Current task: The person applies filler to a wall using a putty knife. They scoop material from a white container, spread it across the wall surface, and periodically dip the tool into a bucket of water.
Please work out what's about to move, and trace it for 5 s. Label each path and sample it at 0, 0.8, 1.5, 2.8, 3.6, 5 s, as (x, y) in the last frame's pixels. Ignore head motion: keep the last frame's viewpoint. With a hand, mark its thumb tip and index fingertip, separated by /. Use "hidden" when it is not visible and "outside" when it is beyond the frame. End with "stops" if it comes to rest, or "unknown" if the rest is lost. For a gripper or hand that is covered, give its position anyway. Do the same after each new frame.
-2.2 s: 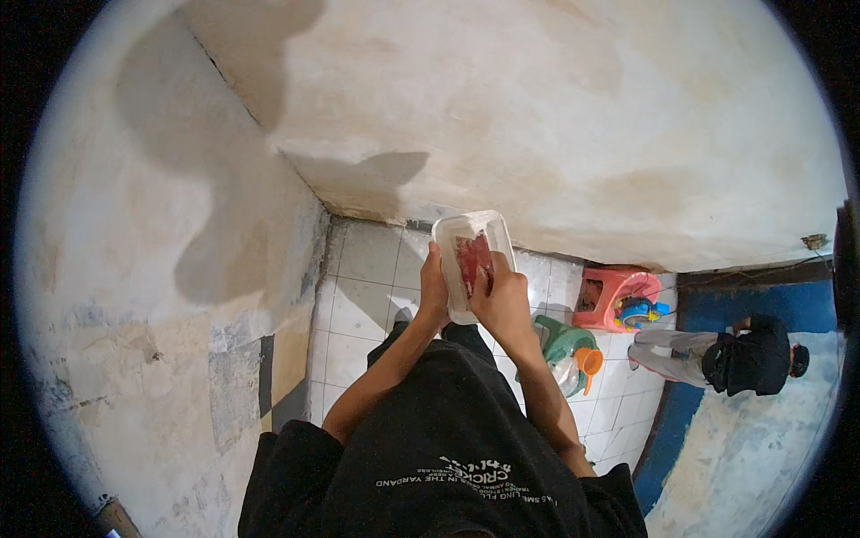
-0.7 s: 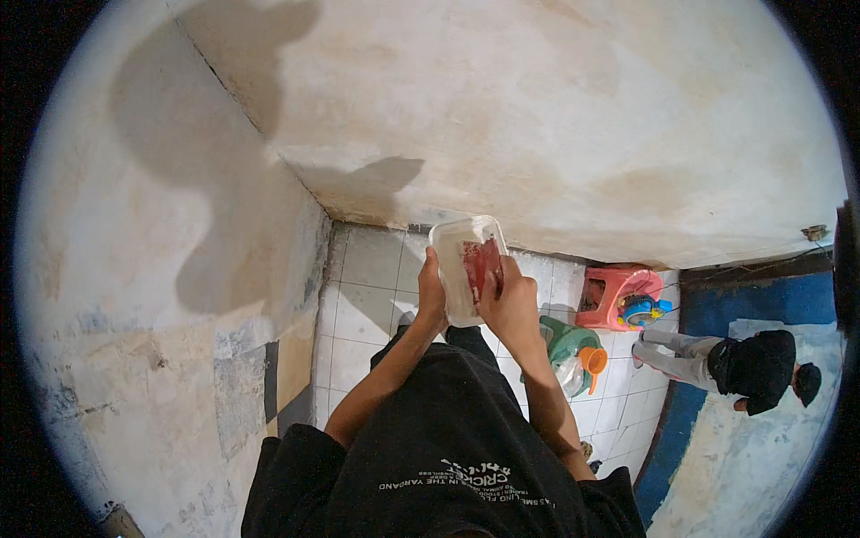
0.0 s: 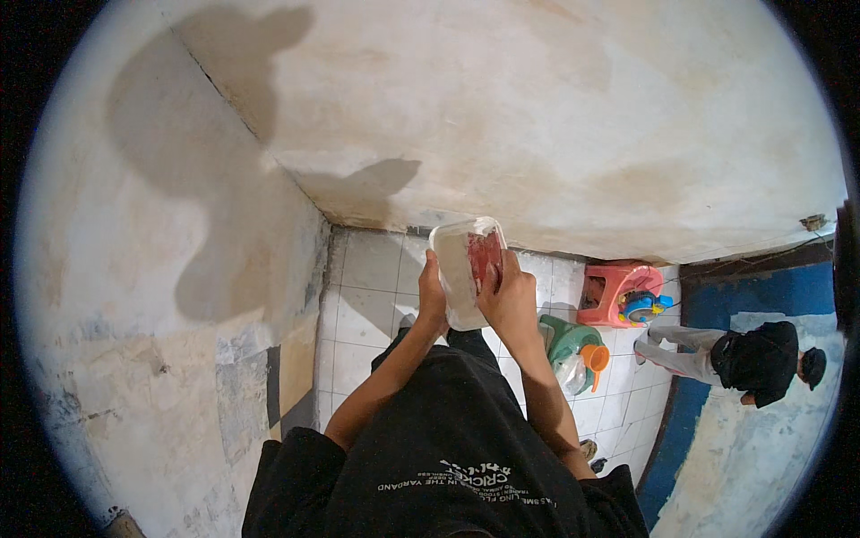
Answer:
white rectangular plastic container: (468, 270) (469, 274) (471, 268) (471, 265) (475, 271) (531, 272)
red plastic putty knife: (485, 258) (482, 253) (492, 256) (496, 258) (511, 260) (547, 271)
left hand: (428, 252)/(460, 249) (433, 257)/(459, 252) (428, 249)/(460, 244) (428, 249)/(453, 241) (432, 254)/(462, 246) (504, 246)/(530, 252)
right hand: (489, 271)/(492, 263) (490, 263)/(493, 252) (497, 267)/(501, 260) (507, 273)/(510, 263) (520, 273)/(520, 265) (553, 277)/(559, 274)

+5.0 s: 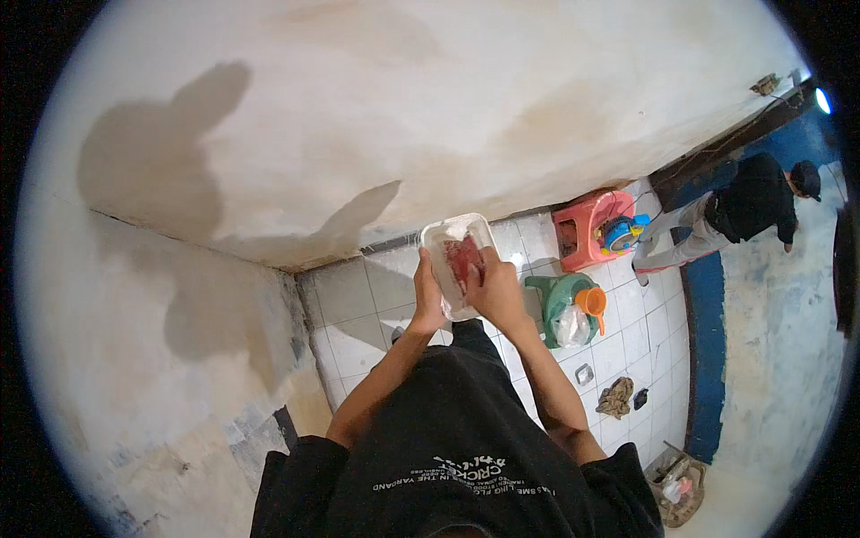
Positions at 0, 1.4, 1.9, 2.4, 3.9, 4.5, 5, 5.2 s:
white rectangular plastic container: (458, 264) (473, 248) (454, 267) (444, 270) (447, 287) (461, 277) (457, 286) (469, 272)
red plastic putty knife: (465, 261) (561, 159) (615, 104) (548, 118) (563, 160) (534, 175) (592, 148) (573, 176)
left hand: (419, 250)/(451, 244) (439, 248)/(454, 230) (420, 271)/(432, 252) (418, 276)/(426, 256) (415, 296)/(424, 276) (428, 282)/(438, 265) (422, 290)/(433, 273) (438, 276)/(446, 259)
right hand: (474, 265)/(480, 259) (573, 151)/(561, 146) (623, 107)/(608, 98) (567, 116)/(558, 112) (567, 162)/(561, 155) (541, 166)/(533, 162) (599, 149)/(592, 142) (577, 167)/(570, 164)

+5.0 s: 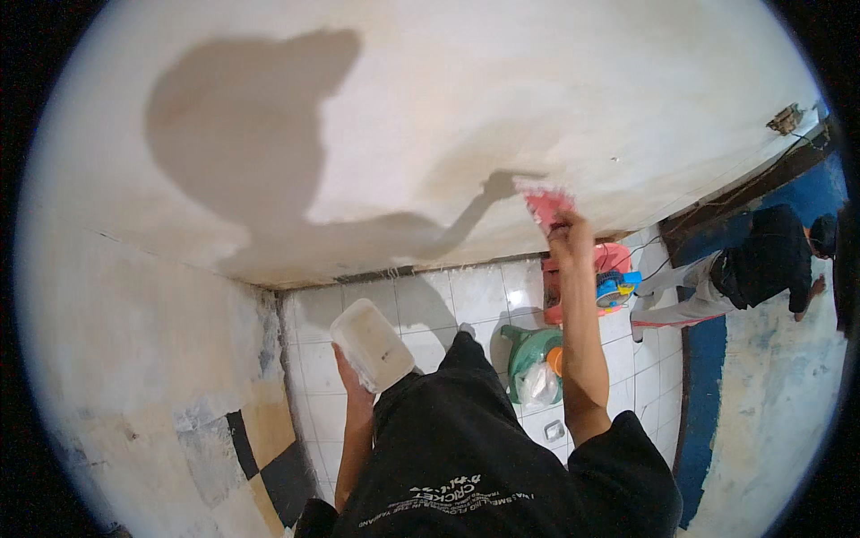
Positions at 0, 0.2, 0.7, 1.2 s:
white rectangular plastic container: (372, 344) (383, 334) (432, 311) (432, 318)
red plastic putty knife: (548, 207) (541, 232) (557, 220) (523, 206)
left hand: (333, 344)/(353, 327) (344, 335)/(364, 317) (395, 314)/(412, 298) (396, 321)/(411, 303)
right hand: (557, 209)/(549, 199) (547, 222)/(539, 217) (565, 218)/(558, 216) (537, 204)/(526, 196)

